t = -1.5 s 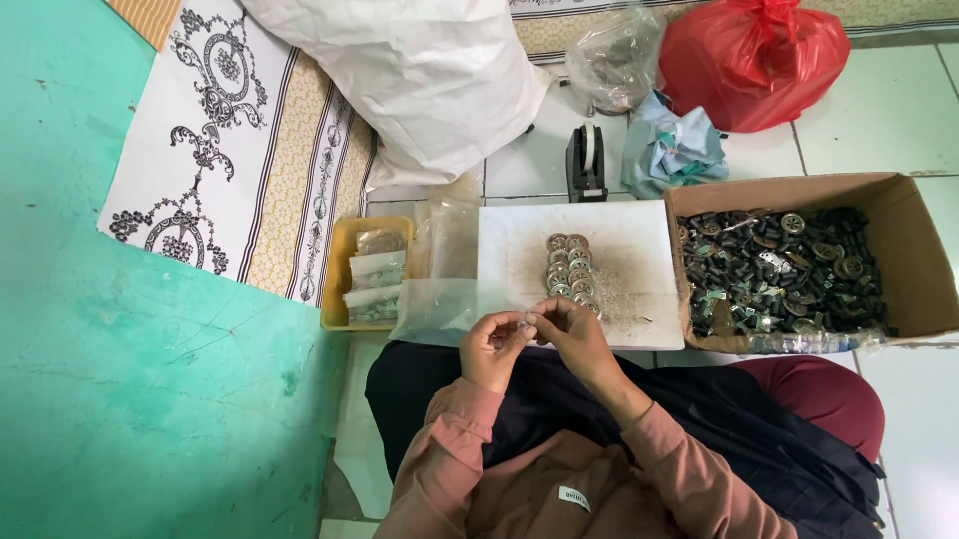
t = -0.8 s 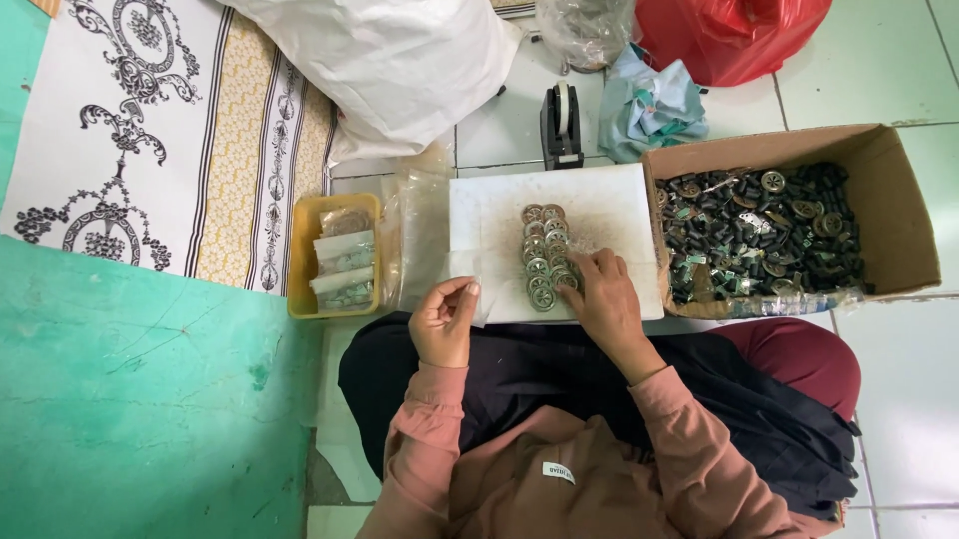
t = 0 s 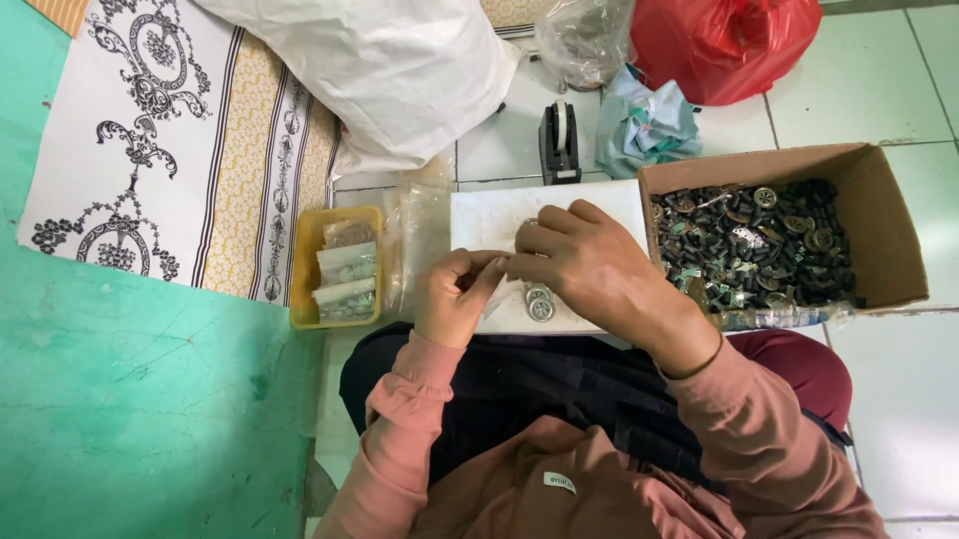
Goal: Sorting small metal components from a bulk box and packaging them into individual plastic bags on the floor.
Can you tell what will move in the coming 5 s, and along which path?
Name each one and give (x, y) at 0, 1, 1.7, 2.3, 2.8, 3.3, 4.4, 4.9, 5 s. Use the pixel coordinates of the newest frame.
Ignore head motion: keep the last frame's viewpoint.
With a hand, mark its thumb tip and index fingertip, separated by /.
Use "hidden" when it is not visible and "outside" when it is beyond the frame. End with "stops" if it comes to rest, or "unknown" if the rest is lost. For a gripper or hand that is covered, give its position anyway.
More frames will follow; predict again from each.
clear plastic bag: (494, 292) (479, 267) (475, 267) (487, 266) (484, 277) (483, 270) (482, 274) (501, 269) (499, 269)
left hand: (506, 254)/(507, 262) (463, 240)/(466, 233) (454, 242)/(458, 237) (469, 238)/(474, 232) (476, 234)/(482, 231) (463, 235)/(468, 228) (459, 237)/(467, 230) (480, 232)/(488, 226) (481, 230)/(487, 226)
right hand: (519, 266)/(530, 271) (535, 305)/(542, 290) (523, 230)/(507, 225) (557, 282)/(562, 264) (492, 239)/(486, 251) (537, 291)/(533, 259) (541, 207)/(540, 199) (558, 260)/(561, 238) (560, 257)/(562, 243)

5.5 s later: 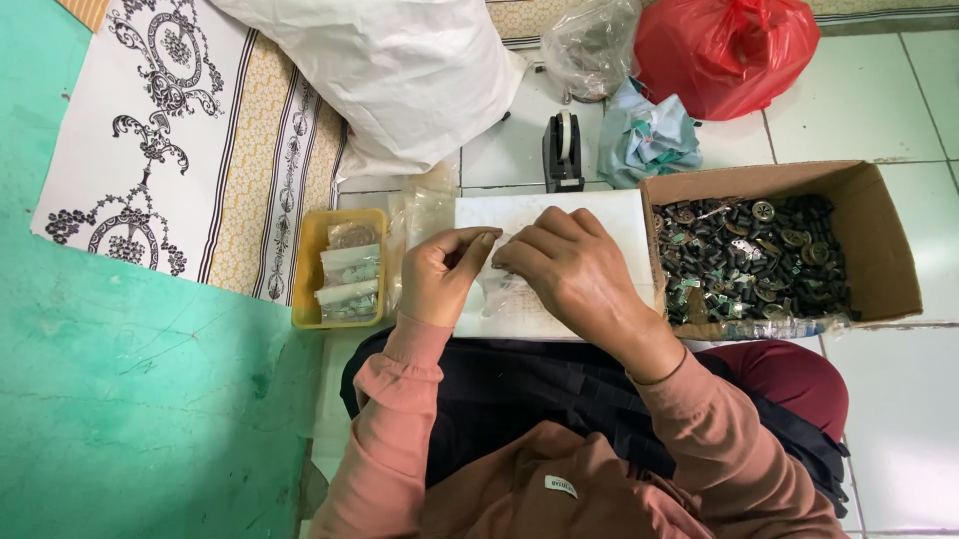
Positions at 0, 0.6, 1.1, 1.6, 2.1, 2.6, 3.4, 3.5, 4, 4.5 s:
clear plastic bag: (501, 281) (491, 275) (501, 275) (504, 285) (503, 276) (507, 279) (501, 277) (520, 265) (551, 277) (572, 270)
round metal disc: (538, 264) (541, 260) (549, 273) (506, 263) hidden hidden hidden hidden hidden hidden
round metal disc: (530, 236) (530, 236) (530, 236) (550, 250) (563, 258) (571, 264) hidden hidden hidden hidden
left hand: (492, 234)/(499, 231) (467, 238)/(476, 232) (478, 243)/(485, 236) (491, 239)/(496, 237) (477, 243)/(486, 237) (487, 241)/(492, 235) (449, 243)/(469, 226) (436, 248)/(460, 221) (553, 324)/(544, 290) (543, 288)/(535, 282)
right hand: (501, 252)/(508, 263) (543, 274)/(545, 242) (549, 279)/(552, 264) (511, 258)/(509, 253) (558, 271)/(528, 256) (565, 271)/(566, 257) (521, 279)/(541, 272) (525, 262)/(545, 254) (551, 275)/(572, 272) (599, 217)/(630, 189)

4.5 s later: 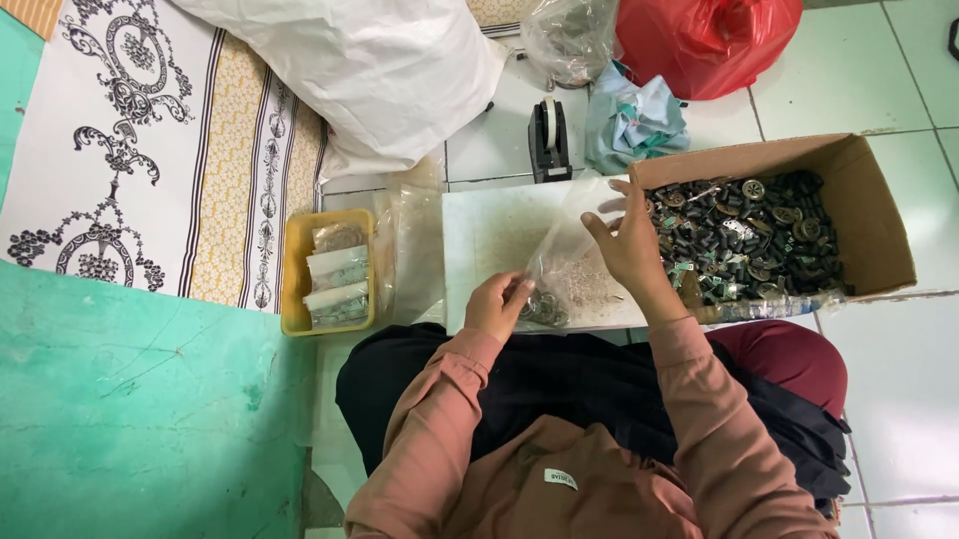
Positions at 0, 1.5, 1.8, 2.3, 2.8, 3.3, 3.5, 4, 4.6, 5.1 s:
clear plastic bag: (562, 262) (543, 249) (542, 246) (537, 244) (544, 246) (551, 255) (547, 276) stops
left hand: (533, 282)/(525, 276) (579, 335)/(570, 273) (576, 334)/(570, 268) (579, 332)/(566, 265) (581, 328)/(567, 270) (543, 256)/(547, 232) (536, 259)/(538, 244) (527, 261)/(529, 251) (540, 267)/(539, 247) (533, 262)/(536, 244)
right hand: (586, 207)/(616, 176) (565, 157)/(571, 142) (537, 166)/(541, 165) (531, 145)/(527, 139) (538, 255)/(525, 222) (548, 187)/(552, 180) (550, 231)/(547, 226) (552, 265)/(552, 259) (589, 223)/(573, 211) (560, 239)/(559, 219)

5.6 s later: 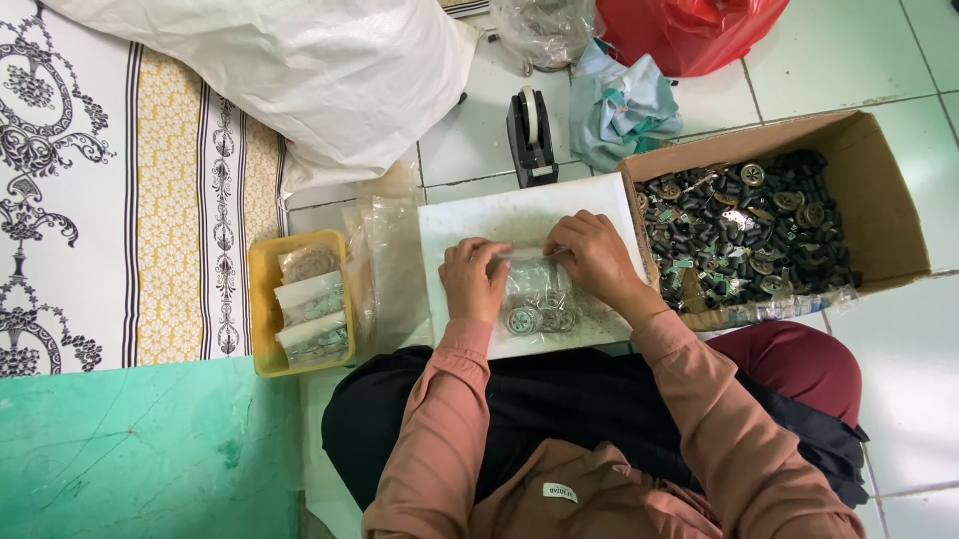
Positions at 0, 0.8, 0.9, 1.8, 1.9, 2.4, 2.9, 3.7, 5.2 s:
left hand: (507, 265)/(505, 250) (511, 270)/(499, 243) (511, 268)/(504, 259) (526, 294)/(524, 286) (520, 283)/(519, 276) (501, 280)/(510, 273) (531, 320)/(534, 286) (531, 317)/(535, 291) (530, 311)/(535, 287)
right hand: (552, 255)/(549, 253) (546, 271)/(550, 259) (545, 269)/(549, 258) (552, 307)/(551, 291) (558, 282)/(559, 270) (562, 272)/(551, 275) (596, 282)/(566, 280) (545, 159)/(555, 156) (548, 173)/(546, 165)

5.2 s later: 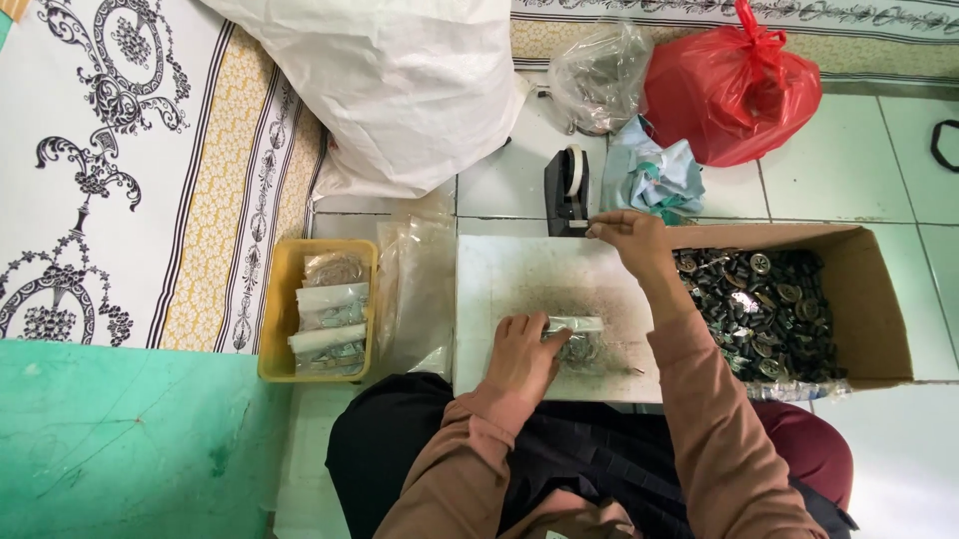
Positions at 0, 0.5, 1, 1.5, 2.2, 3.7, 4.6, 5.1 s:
clear plastic bag: (572, 340) (575, 341) (573, 345) (572, 345) (573, 347) (569, 344) (535, 355) (530, 344)
strip of clear tape: (580, 223) (594, 331) (577, 332) (574, 332) (573, 335) hidden hidden hidden
left hand: (552, 358)/(562, 335) (556, 360)/(563, 333) (553, 359)/(561, 335) (553, 360)/(558, 337) (553, 360)/(557, 337) (556, 361)/(561, 337) (539, 354)/(527, 331) (518, 334)/(503, 318)
right hand: (591, 228)/(589, 221) (596, 332)/(590, 330) (585, 334)/(586, 332) (583, 333)/(585, 330) (580, 339)/(579, 336) (579, 317)/(588, 306) (553, 350)/(556, 340) (553, 344)/(556, 337)

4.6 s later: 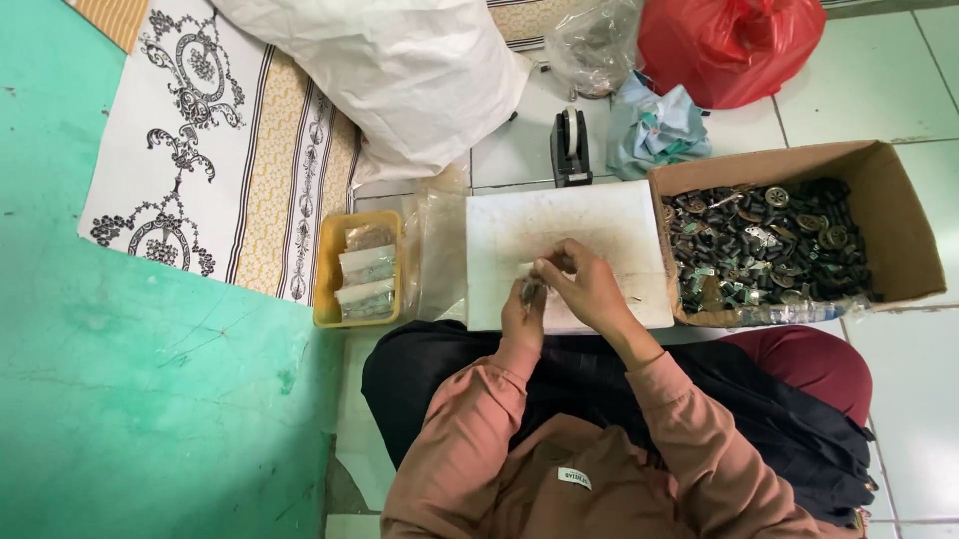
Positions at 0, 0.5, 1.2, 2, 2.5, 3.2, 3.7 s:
clear plastic bag: (532, 284) (530, 278) (360, 270) (373, 271) (369, 272) (358, 273) (359, 278)
left hand: (542, 290)/(532, 273) (518, 269)/(511, 264) (356, 273)/(338, 269) (365, 277)/(342, 261) (363, 281)/(328, 270) (353, 284)/(327, 263) (341, 298)/(327, 272)
right hand: (533, 266)/(539, 261) (544, 270)/(549, 267) (372, 273)/(390, 243) (502, 303)/(495, 292) (465, 301)/(460, 286) (382, 289)/(366, 266) (382, 274)/(362, 257)

